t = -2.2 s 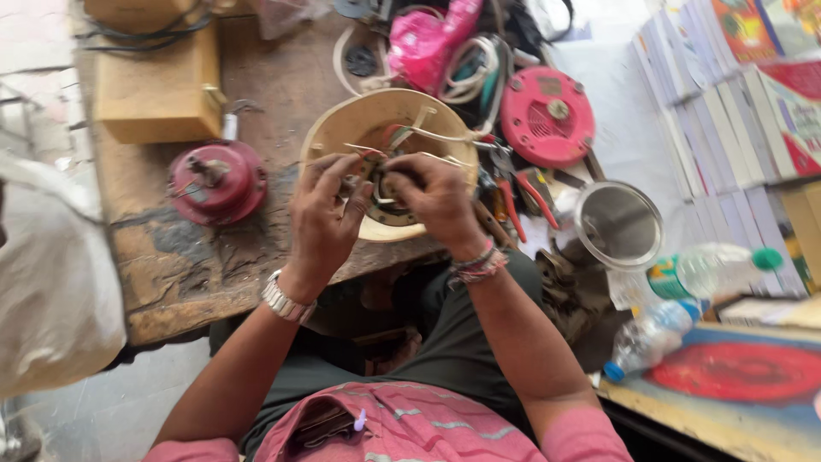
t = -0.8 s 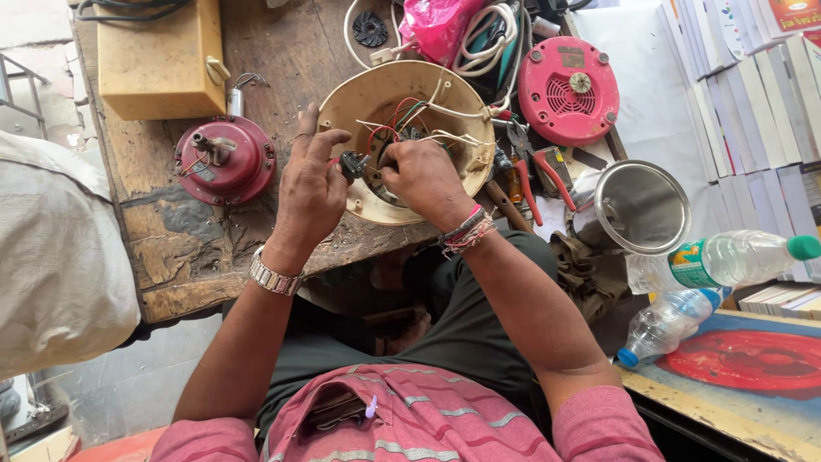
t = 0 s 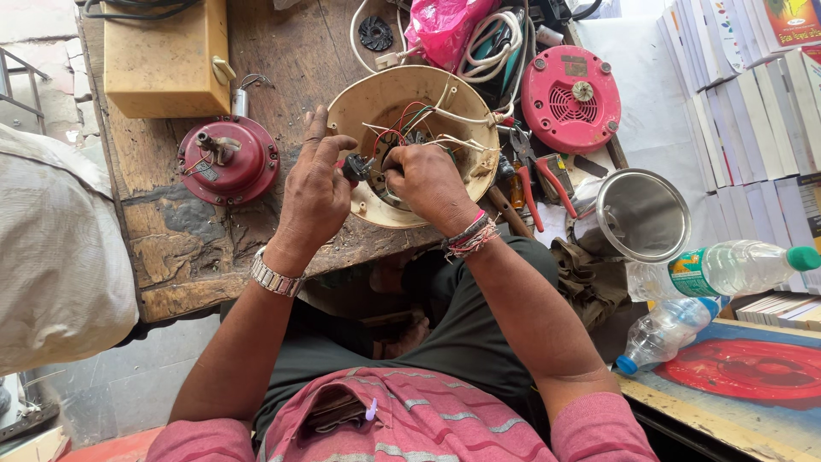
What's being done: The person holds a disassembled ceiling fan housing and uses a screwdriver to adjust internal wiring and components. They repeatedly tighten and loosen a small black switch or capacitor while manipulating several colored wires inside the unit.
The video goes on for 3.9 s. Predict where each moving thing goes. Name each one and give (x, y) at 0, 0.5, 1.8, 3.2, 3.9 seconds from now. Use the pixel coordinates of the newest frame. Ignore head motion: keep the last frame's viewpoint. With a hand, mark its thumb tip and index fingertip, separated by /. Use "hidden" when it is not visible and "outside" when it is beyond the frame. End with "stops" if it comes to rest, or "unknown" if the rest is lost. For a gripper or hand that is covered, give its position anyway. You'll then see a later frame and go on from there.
right hand: (387, 173)/(387, 168) (386, 173)/(386, 166) (372, 180)/(365, 157) (373, 168)/(372, 164) (371, 173)/(381, 155)

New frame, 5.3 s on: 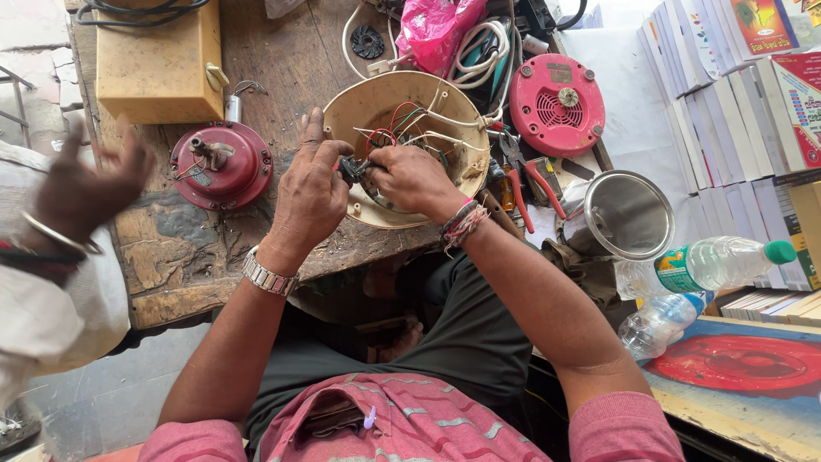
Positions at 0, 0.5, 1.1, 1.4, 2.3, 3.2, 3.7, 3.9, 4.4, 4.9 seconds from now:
left hand: (335, 171)/(349, 144) (335, 170)/(350, 142) (336, 171)/(349, 143) (336, 171)/(350, 143) (336, 170)/(351, 141) (374, 128)/(367, 121) stops
right hand: (363, 171)/(368, 166) (371, 181)/(373, 162) (367, 174)/(374, 167) (364, 160)/(364, 179) (388, 169)/(382, 158) (353, 164)/(356, 168) (359, 168)/(366, 183) (366, 181)/(381, 158) (366, 172)/(372, 165) (359, 167)/(362, 170)

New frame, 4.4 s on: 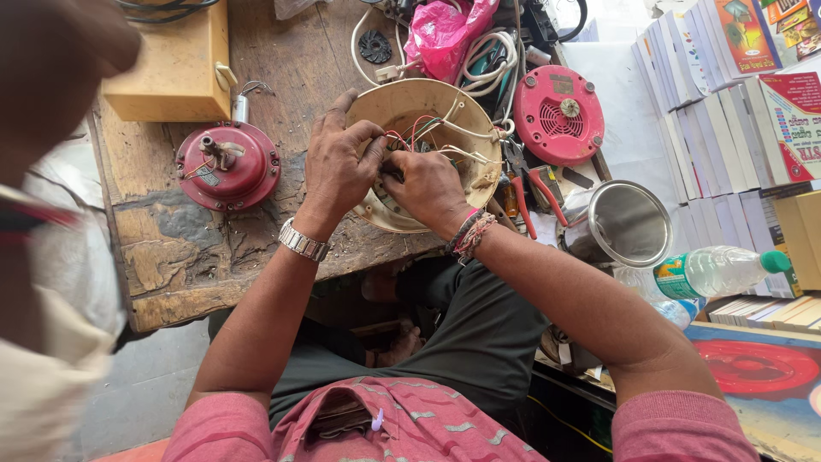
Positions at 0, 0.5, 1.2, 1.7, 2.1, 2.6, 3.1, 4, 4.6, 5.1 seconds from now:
left hand: (392, 135)/(386, 127) (390, 134)/(388, 123) (391, 134)/(386, 126) (389, 133)/(385, 125) (382, 139)/(380, 128) (380, 144)/(377, 136) (400, 216)/(403, 167) (433, 239)/(397, 143) (376, 194)/(338, 138) (369, 127)/(362, 104)
right hand: (380, 176)/(385, 169) (372, 171)/(374, 175) (382, 183)/(390, 168) (373, 175)/(388, 174) (372, 161)/(366, 174) (441, 234)/(434, 214) (499, 207)/(481, 198) (464, 114)/(470, 105) (381, 129)/(373, 124) (396, 147)/(390, 141)

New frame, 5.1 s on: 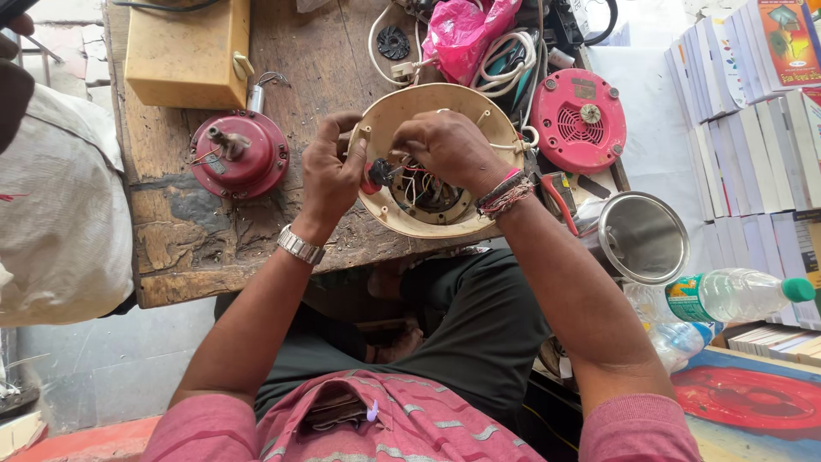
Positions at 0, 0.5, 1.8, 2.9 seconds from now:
left hand: (370, 128)/(365, 105) (361, 131)/(366, 123) (380, 144)/(375, 146) (354, 131)/(358, 116)

